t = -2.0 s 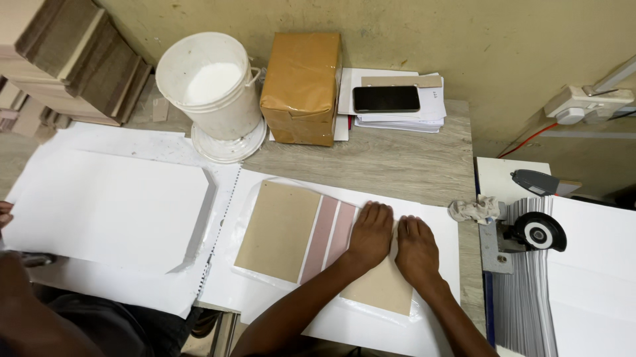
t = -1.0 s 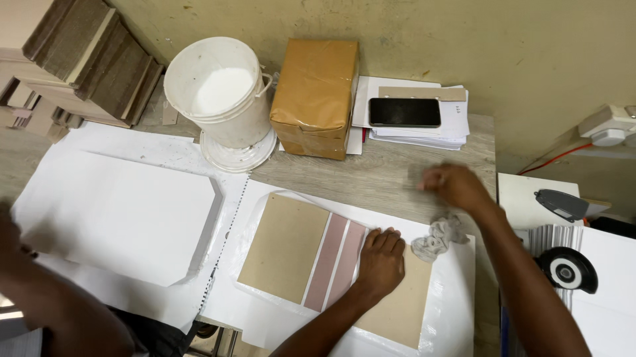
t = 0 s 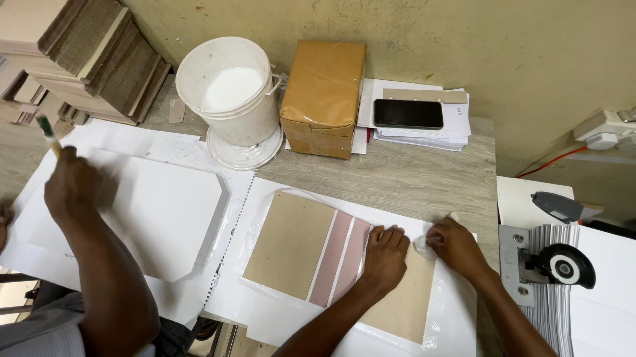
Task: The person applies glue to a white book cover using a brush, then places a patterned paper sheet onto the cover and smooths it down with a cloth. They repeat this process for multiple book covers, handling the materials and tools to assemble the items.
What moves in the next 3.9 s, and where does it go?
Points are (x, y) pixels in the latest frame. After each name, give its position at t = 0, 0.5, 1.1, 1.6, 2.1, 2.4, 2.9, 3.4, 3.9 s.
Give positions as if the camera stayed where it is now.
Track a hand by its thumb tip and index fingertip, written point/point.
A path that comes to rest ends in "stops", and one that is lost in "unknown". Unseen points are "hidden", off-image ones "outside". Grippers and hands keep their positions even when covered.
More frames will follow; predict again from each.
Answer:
white book cover with tan boards and pink spine strips: (338, 264) (338, 264) (341, 271) (341, 272) (344, 275) (344, 278) stops
crumpled grey cloth: (435, 236) (434, 234) (442, 230) (412, 221) (433, 229) (432, 230) (369, 216) (426, 226) (387, 224)
left hand: (396, 248)/(406, 242) (403, 250)/(406, 238) (353, 238)/(359, 218) (346, 234)/(345, 220) (291, 223)/(289, 202) (292, 223)/(288, 209) (341, 243)/(348, 231) (334, 239)/(332, 221) (313, 239)/(300, 214)
right hand: (428, 242)/(428, 240) (424, 242)/(424, 241) (424, 242)/(420, 239) (399, 234)/(394, 232) (419, 242)/(415, 239) (418, 241)/(415, 238) (364, 228)/(360, 227) (413, 243)/(408, 241) (371, 239)/(368, 232)

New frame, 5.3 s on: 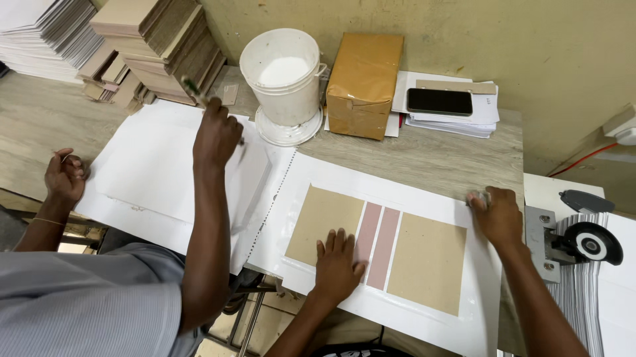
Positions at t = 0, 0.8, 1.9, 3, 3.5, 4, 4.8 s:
white book cover with tan boards and pink spine strips: (378, 247) (384, 250) (370, 257) (388, 240) (386, 247) stops
crumpled grey cloth: (482, 199) (494, 211) (494, 211) (494, 211) (491, 199) (458, 222) (527, 224)
left hand: (362, 261)/(351, 236) (357, 270)/(332, 241) (397, 223)/(403, 215) (357, 203)/(369, 189) (429, 235)/(440, 225) (429, 233)/(432, 232) (437, 235)/(446, 233)
right hand: (470, 197)/(479, 200) (389, 203)/(389, 215) (429, 249)/(433, 222) (462, 242)/(463, 229) (468, 207)/(473, 198) (457, 231)/(451, 230) (514, 232)/(507, 232)

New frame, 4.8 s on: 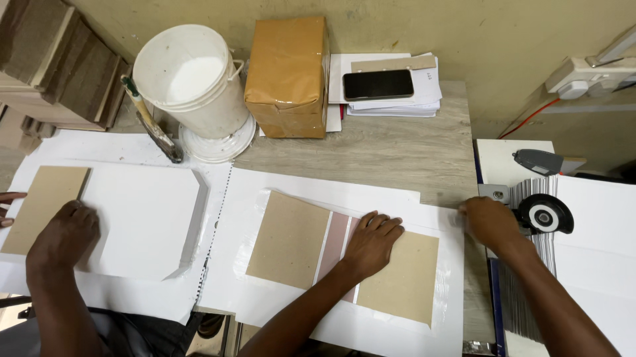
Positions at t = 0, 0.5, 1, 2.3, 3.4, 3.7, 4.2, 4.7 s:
white book cover with tan boards and pink spine strips: (341, 258) (341, 258) (341, 258) (341, 258) (341, 258) (337, 264) (370, 288) (373, 287)
crumpled grey cloth: (477, 208) (443, 206) (428, 215) (382, 202) (407, 194) (372, 188) stops
left hand: (392, 234)/(400, 229) (373, 240)/(367, 215) (358, 244)/(348, 210) (291, 219)/(280, 199) (284, 239)/(275, 219) (280, 240)/(274, 222) (283, 224)/(286, 224) (277, 239)/(282, 239)
right hand: (466, 217)/(460, 217) (414, 223)/(408, 218) (402, 231)/(398, 231) (365, 217)/(359, 218) (399, 199)/(397, 200) (298, 195)/(313, 198) (308, 230)/(324, 238) (309, 234)/(325, 244)

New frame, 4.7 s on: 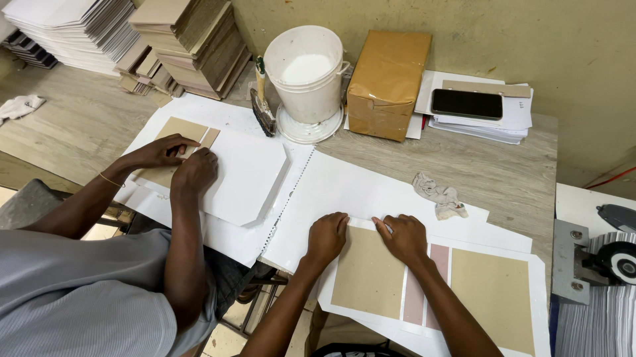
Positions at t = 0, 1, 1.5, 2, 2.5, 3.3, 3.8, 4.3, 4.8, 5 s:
white book cover with tan boards and pink spine strips: (425, 284) (420, 281) (416, 284) (413, 284) (411, 276) (353, 250) (346, 271) (339, 261) stops
crumpled grey cloth: (439, 195) (439, 195) (439, 195) (439, 195) (439, 195) (439, 195) (439, 195) (430, 190) (427, 226) (417, 201)
left hand: (344, 217)/(347, 220) (327, 261)/(339, 258) (320, 259)/(325, 279) (323, 268)/(335, 264) (324, 256)/(326, 279) (418, 157)/(410, 162) (391, 204)/(397, 194) (411, 241)/(421, 239) (408, 236)/(409, 212) (400, 230)/(407, 214)
right hand: (376, 219)/(387, 233) (399, 207)/(409, 230) (400, 204)/(410, 228) (401, 204)/(411, 228) (396, 185)/(394, 203) (461, 241)/(458, 256) (425, 257)/(437, 240) (437, 214)/(439, 203) (436, 250)/(432, 254) (418, 227)/(415, 223)

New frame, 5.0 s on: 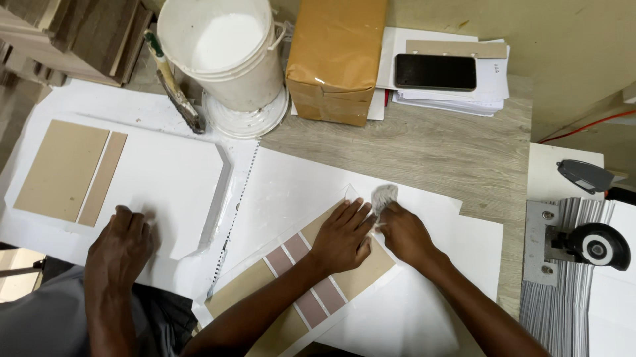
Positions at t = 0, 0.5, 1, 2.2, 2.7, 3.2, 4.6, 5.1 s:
white book cover with tan boards and pink spine strips: (305, 281) (305, 281) (305, 281) (305, 281) (306, 284) (350, 287) (362, 344) outside
crumpled grey cloth: (385, 202) (378, 199) (394, 231) (467, 239) (456, 213) stops
left hand: (368, 240)/(374, 219) (354, 234)/(363, 226) (347, 229)/(355, 228) (325, 283)/(325, 253) (343, 314)/(329, 272) (249, 315)/(210, 308) (307, 244)/(312, 257) (451, 301)/(447, 298)
right hand: (388, 230)/(383, 224) (373, 217)/(374, 215) (391, 254)/(391, 259) (453, 240)/(449, 257) (380, 227)/(381, 229) (445, 265)/(434, 255) (502, 314)/(490, 345) (472, 322)/(465, 287)

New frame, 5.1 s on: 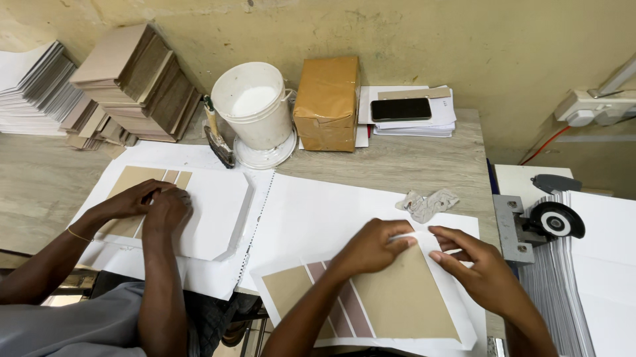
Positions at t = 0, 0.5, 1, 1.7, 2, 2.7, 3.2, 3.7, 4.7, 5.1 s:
white book cover with tan boards and pink spine strips: (350, 305) (349, 323) (347, 321) (335, 288) (331, 287) (325, 283) (334, 275) (335, 274) (336, 279) (336, 279)
crumpled grey cloth: (427, 204) (427, 204) (427, 204) (427, 204) (427, 204) (427, 204) (427, 204) (425, 197) (359, 194) (391, 224)
left hand: (412, 237)/(413, 241) (423, 261)/(423, 272) (405, 245)/(397, 249) (353, 198)/(341, 205) (346, 198)/(335, 205) (355, 194)/(333, 195) (356, 218)/(364, 201) (389, 234)/(401, 227) (357, 226)/(361, 223) (352, 226)/(355, 225)
right hand: (434, 257)/(428, 237) (428, 259)/(424, 258) (415, 246)/(415, 248) (437, 270)/(434, 279) (440, 262)/(426, 267) (419, 255)/(411, 262) (403, 246)/(414, 231) (410, 214)/(415, 198) (365, 203)/(365, 206) (390, 226)/(391, 230)

